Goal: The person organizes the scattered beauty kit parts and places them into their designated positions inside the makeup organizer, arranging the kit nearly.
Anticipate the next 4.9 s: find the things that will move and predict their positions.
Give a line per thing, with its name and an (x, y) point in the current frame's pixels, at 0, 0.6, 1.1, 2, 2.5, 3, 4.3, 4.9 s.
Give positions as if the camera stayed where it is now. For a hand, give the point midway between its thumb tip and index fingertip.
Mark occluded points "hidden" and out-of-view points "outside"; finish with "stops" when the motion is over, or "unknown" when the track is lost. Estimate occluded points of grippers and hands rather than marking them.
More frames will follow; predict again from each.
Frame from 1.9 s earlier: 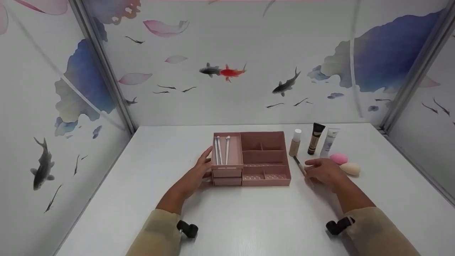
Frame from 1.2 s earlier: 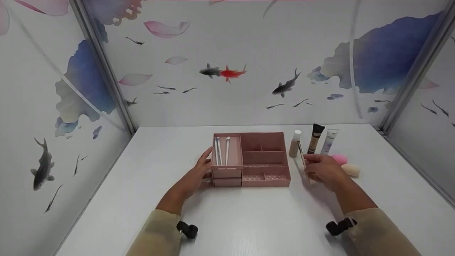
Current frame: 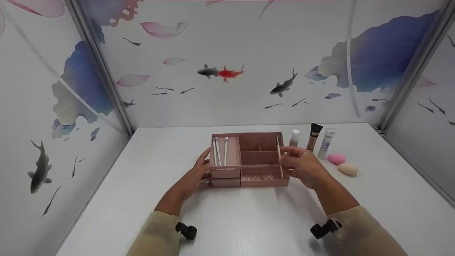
makeup brush with dark bristles: (279, 155) (254, 153) (243, 149) (231, 151) stops
right hand: (282, 155) (257, 152) (246, 147) (243, 145) (255, 146) (272, 148) (333, 147) (353, 150)

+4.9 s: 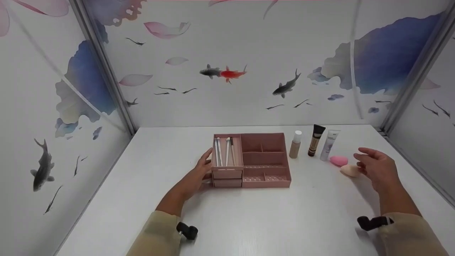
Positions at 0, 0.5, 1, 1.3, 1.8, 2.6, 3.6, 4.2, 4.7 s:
beige makeup sponge: (350, 171) (349, 170) (349, 170) (348, 170) (336, 163) (308, 159) (256, 163) (256, 172) (256, 175)
right hand: (356, 152) (358, 162) (356, 167) (355, 167) (341, 159) (311, 155) (263, 161) (262, 169) (261, 171)

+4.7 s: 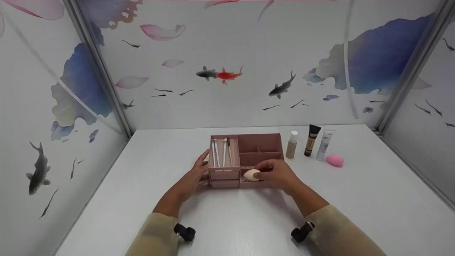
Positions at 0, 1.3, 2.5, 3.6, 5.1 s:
pink makeup sponge: (335, 160) (335, 160) (335, 160) (335, 160) (314, 150)
right hand: (258, 172) (277, 156) (336, 145) (342, 158) (319, 149)

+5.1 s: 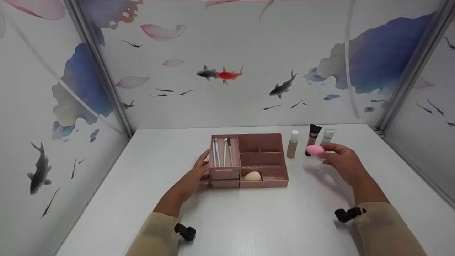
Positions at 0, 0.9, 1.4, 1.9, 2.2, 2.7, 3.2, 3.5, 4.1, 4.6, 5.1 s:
pink makeup sponge: (315, 150) (282, 160) (278, 166) (277, 168) (277, 176) stops
right hand: (320, 148) (288, 160) (284, 165) (283, 167) (284, 167) (287, 164) (297, 154) (312, 144) (336, 136) (334, 131) (332, 133)

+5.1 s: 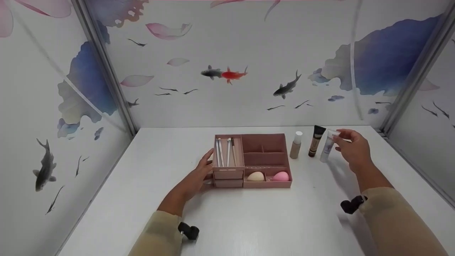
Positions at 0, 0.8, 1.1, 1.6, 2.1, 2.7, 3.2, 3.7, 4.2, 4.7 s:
white cosmetic tube: (328, 146) (317, 143) (306, 140) (288, 140) (269, 128) (253, 141) (248, 143) stops
right hand: (336, 134) (325, 131) (316, 126) (296, 126) (278, 115) (260, 131) (253, 136) (255, 135) (275, 136) (298, 141)

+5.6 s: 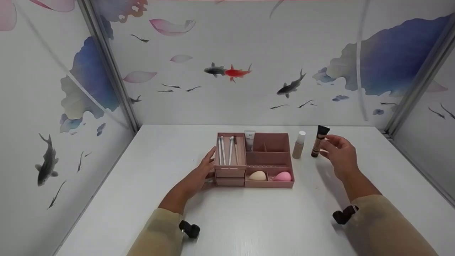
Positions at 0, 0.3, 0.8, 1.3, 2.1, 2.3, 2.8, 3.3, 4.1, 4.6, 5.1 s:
black and tan cosmetic tube: (318, 142) (318, 142) (318, 141) (317, 143) (311, 142) (307, 139) (292, 140) (276, 135) (263, 142) stops
right hand: (325, 139) (330, 133) (326, 128) (327, 131) (321, 128) (318, 126) (302, 127) (285, 123) (269, 133) (267, 134) (282, 132)

